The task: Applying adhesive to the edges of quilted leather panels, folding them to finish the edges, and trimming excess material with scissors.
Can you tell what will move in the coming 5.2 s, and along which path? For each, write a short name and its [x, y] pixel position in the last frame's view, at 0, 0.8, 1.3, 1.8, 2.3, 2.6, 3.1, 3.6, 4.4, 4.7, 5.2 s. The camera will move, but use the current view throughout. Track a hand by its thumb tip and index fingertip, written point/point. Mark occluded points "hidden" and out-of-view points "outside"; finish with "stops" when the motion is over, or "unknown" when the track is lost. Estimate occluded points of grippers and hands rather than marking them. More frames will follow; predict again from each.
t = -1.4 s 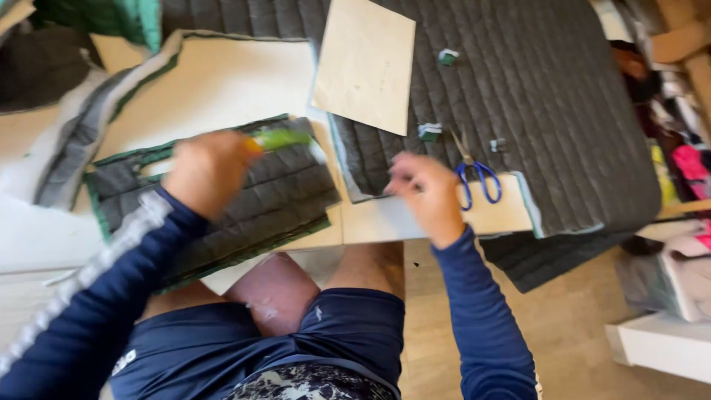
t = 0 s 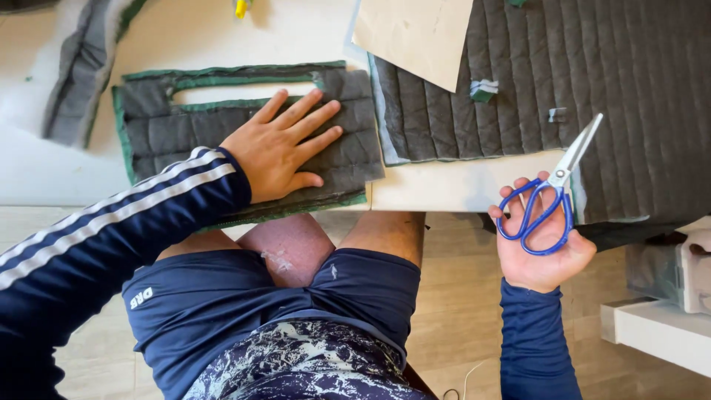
blue-handled scissors: [553, 189] [491, 138] stops
gray quilted panel with handle slot: [247, 142] [253, 127] [237, 130] [226, 131] [227, 130] [228, 134] [227, 133] stops
left hand: [324, 183]/[341, 127] [290, 192]/[305, 143] [303, 215]/[299, 190] [299, 206]/[295, 186] [301, 203]/[297, 183] [294, 199]/[296, 190] [293, 202]/[296, 195] [294, 200]/[297, 189] [293, 197]/[293, 189] stops
right hand: [570, 231]/[541, 180] [477, 166]/[502, 135] [335, 213]/[336, 193] [323, 204]/[330, 186] [327, 203]/[335, 183] [329, 203]/[333, 191] [331, 200]/[335, 199] [333, 196]/[337, 199] [336, 191]/[337, 194] [335, 185]/[339, 189] [336, 185]/[340, 189]

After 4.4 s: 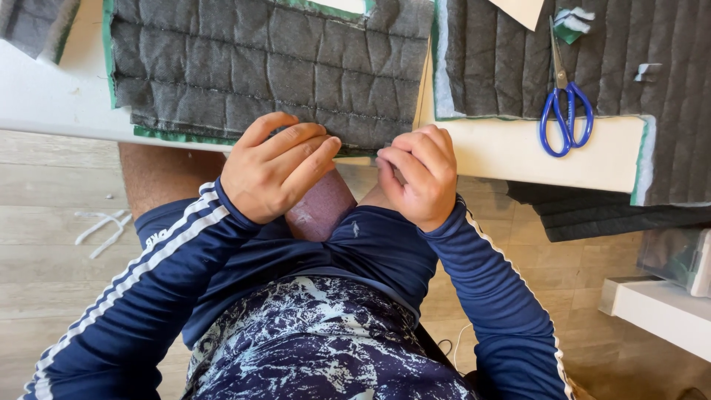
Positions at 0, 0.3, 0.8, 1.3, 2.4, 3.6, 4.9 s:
left hand: [335, 156]/[334, 145] [334, 151]/[336, 143] [334, 151]/[335, 141] [332, 159]/[334, 139] [305, 130]/[308, 116] [238, 130]/[231, 115] [248, 132]/[246, 73]
right hand: [382, 151]/[382, 154] [380, 143]/[384, 147] [379, 142]/[385, 147] [363, 174]/[350, 169] [368, 173]/[358, 163] [329, 181]/[331, 161] [337, 173]/[337, 160]

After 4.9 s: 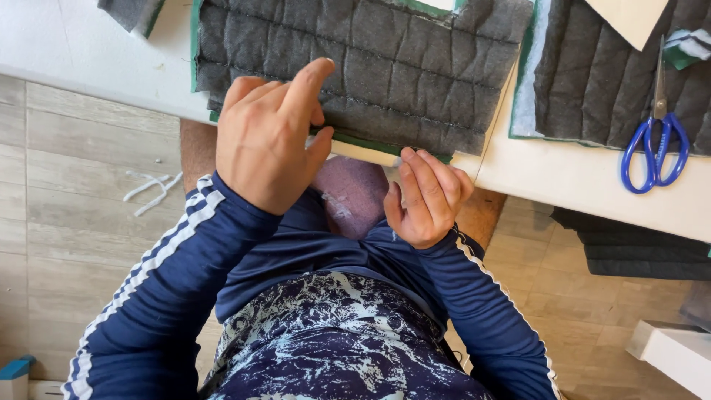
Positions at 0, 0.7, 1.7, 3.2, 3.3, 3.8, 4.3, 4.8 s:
gray quilted panel with handle slot: [358, 62] [351, 64] [349, 62] [339, 54] [338, 54] [348, 57] [351, 46] [351, 46]
left hand: [317, 128]/[330, 69] [242, 89]/[225, 34] [260, 103]/[265, 69] [210, 113]/[203, 88] [184, 108]/[199, 93] [207, 93]/[183, 65] [210, 114]/[177, 53] [265, 177]/[273, 141]
right hand: [398, 181]/[400, 167] [349, 178]/[358, 152] [349, 176]/[359, 154] [303, 163]/[304, 142] stops

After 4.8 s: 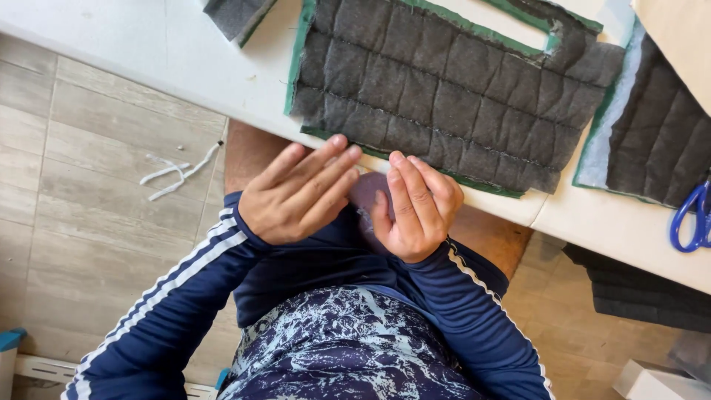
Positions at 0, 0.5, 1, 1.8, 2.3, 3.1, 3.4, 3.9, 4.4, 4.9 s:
left hand: [345, 201]/[359, 166] [339, 180]/[320, 138] [368, 222]/[340, 176] [354, 202]/[319, 129] [330, 250]/[344, 249] [432, 256]/[460, 223] [430, 272]/[453, 232] [434, 308]/[453, 261] [427, 291]/[448, 251] [446, 301]/[466, 255]
right hand: [381, 195]/[390, 168] [387, 199]/[392, 173] [409, 246]/[434, 229] [477, 254]/[517, 221] [509, 330]/[520, 328] [493, 277]/[505, 271] [468, 250]/[465, 253] [482, 271]/[473, 275] [497, 264]/[484, 268] [466, 246]/[466, 255]

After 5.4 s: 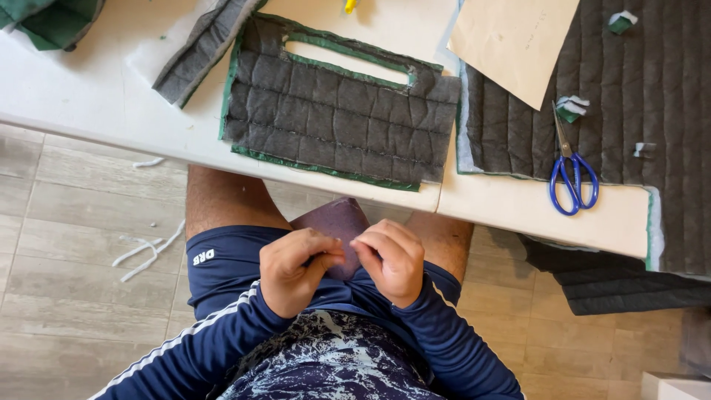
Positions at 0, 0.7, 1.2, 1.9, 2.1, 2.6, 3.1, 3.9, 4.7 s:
left hand: [348, 254]/[344, 243] [308, 241]/[327, 252] [341, 254]/[341, 244] [349, 264]/[345, 246] [348, 267]/[346, 254] [302, 246]/[335, 214] [325, 268]/[353, 217] [315, 250]/[343, 212] [344, 265]/[356, 227]
right hand: [353, 236]/[354, 242] [337, 249]/[343, 248] [343, 257]/[353, 255] [346, 249]/[351, 252] [353, 246]/[345, 243] [347, 242]/[350, 232] [354, 219]/[359, 217] [377, 220]/[377, 227] [364, 218]/[367, 229]

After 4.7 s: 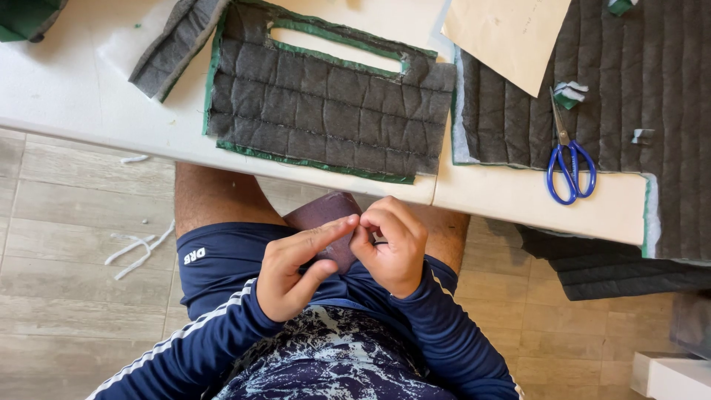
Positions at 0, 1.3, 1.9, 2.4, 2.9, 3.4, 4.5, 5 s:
blue-handled scissors: [565, 147] [565, 147] [565, 147] [565, 147] [566, 162] [554, 241] [454, 274] [409, 239]
gray quilted panel with handle slot: [329, 94] [329, 94] [329, 94] [329, 94] [328, 107] [333, 116] [340, 67] [335, 88]
left hand: [338, 264]/[349, 224] [371, 256]/[375, 258] [365, 265]/[365, 253] [366, 269]/[371, 259] [420, 147]/[409, 83] [320, 175]/[386, 162] [366, 169]/[346, 170] [358, 187]/[349, 176]
right hand: [358, 214]/[361, 225] [358, 249]/[357, 256] [401, 233]/[396, 217] [519, 164]/[534, 158] [574, 192]/[595, 160] [560, 289]/[553, 238] [439, 313]/[448, 239] [411, 258]/[413, 219]

